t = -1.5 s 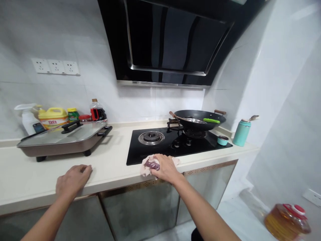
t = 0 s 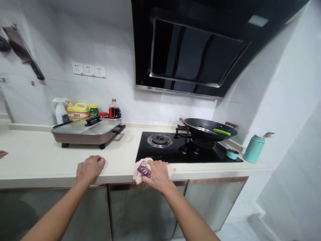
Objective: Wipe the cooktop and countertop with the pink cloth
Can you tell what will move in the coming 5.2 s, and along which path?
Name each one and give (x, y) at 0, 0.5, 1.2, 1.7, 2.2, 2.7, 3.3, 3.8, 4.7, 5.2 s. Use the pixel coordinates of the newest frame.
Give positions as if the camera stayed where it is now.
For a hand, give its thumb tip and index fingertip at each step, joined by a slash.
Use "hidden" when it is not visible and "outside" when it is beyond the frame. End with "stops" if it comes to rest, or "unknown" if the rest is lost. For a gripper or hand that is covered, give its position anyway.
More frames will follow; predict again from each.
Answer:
pink cloth with purple patch: (145, 171) (170, 169) (195, 167) (136, 172) (129, 178) (181, 171) (167, 171) (121, 178) (168, 176) (188, 170)
left hand: (103, 158)/(102, 160) (102, 158)/(101, 160) (102, 159)/(103, 161) (102, 160)/(103, 163) (100, 160)/(101, 163) (100, 160)/(101, 163) (100, 161)/(102, 163) (99, 161)/(101, 164) (96, 159)/(98, 163) (100, 160)/(101, 164)
right hand: (142, 178)/(147, 164) (172, 175)/(170, 164) (196, 169)/(197, 162) (133, 179)/(137, 165) (130, 185)/(131, 168) (183, 175)/(182, 164) (168, 175)/(169, 165) (119, 189)/(122, 169) (171, 180)/(169, 168) (190, 174)/(188, 164)

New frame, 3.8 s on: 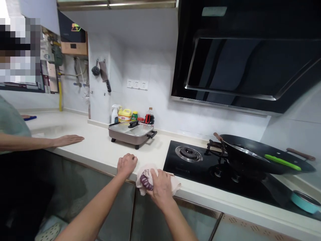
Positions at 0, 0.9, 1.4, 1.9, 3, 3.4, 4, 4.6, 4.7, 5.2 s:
pink cloth with purple patch: (149, 179) (197, 195) (223, 196) (170, 184) (197, 191) (176, 186) (182, 185) (188, 192) (195, 196) (218, 204)
left hand: (135, 157)/(135, 161) (133, 156)/(134, 160) (135, 157)/(135, 161) (147, 159)/(146, 161) (148, 159)/(147, 162) (145, 159)/(145, 161) (175, 182)/(177, 174) (181, 200)/(189, 181) (188, 203)/(196, 184) (218, 219)/(222, 195)
right hand: (147, 189)/(151, 170) (200, 201)/(198, 186) (226, 203)/(224, 189) (170, 194)/(172, 178) (201, 200)/(200, 183) (177, 196)/(179, 179) (178, 194)/(179, 178) (230, 179)/(228, 173) (228, 179)/(228, 175) (231, 181)/(226, 180)

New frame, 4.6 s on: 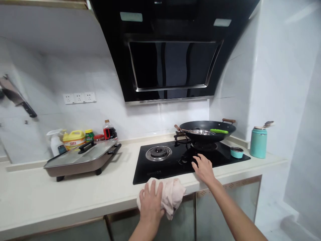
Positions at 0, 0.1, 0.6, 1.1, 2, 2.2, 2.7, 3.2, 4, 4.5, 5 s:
pink cloth with purple patch: (165, 195) (171, 195) (191, 191) (138, 207) (178, 196) (184, 195) (124, 211) (110, 198) (142, 183) (147, 174) (149, 159)
left hand: (160, 208)/(162, 185) (167, 206)/(169, 183) (194, 205)/(191, 181) (125, 216)/(131, 199) (178, 209)/(174, 185) (183, 208)/(179, 185) (116, 221)/(116, 200) (111, 190)/(108, 184) (152, 184)/(149, 175) (150, 173)/(147, 167) (153, 158)/(149, 154)
right hand: (193, 164)/(192, 159) (193, 164)/(193, 160) (195, 165)/(193, 166) (195, 167)/(192, 166) (195, 167)/(194, 166) stops

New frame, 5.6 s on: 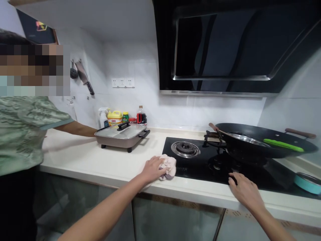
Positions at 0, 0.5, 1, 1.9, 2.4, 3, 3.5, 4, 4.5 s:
pink cloth with purple patch: (165, 167) (161, 151) (162, 152) (140, 161) (115, 169) (167, 181) (152, 185) (145, 184) (198, 196)
left hand: (167, 169)/(165, 161) (163, 151)/(162, 148) (163, 151)/(161, 150) (143, 161)/(142, 156) (120, 164)/(117, 161) (178, 184)/(175, 172) (149, 200)/(151, 182) (146, 198)/(148, 178) (204, 221)/(203, 185)

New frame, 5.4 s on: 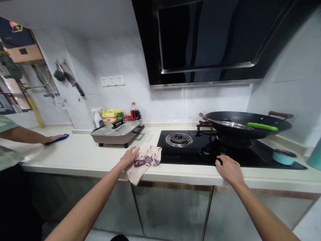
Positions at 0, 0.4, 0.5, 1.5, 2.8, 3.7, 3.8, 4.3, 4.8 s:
pink cloth with purple patch: (144, 161) (144, 161) (144, 161) (136, 147) (153, 143) (140, 161) (144, 156) (144, 141) (137, 156)
left hand: (140, 150)/(138, 148) (142, 152)/(138, 152) (143, 149)/(139, 149) (144, 139)/(141, 139) (159, 141)/(156, 138) (148, 159)/(148, 153) (152, 154)/(153, 149) (150, 139)/(149, 136) (143, 152)/(142, 148)

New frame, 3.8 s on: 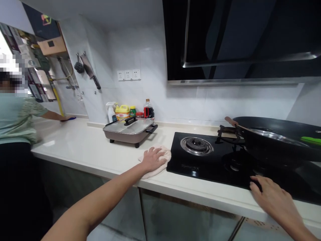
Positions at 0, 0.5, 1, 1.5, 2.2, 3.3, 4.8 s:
pink cloth with purple patch: (156, 160) (156, 142) (147, 158) (119, 159) (111, 175) (128, 179) (162, 170)
left hand: (165, 159)/(165, 153) (163, 140)/(161, 136) (155, 155)/(154, 150) (128, 154)/(127, 151) (123, 165)/(109, 163) (130, 188)/(129, 169) (161, 168)/(155, 152)

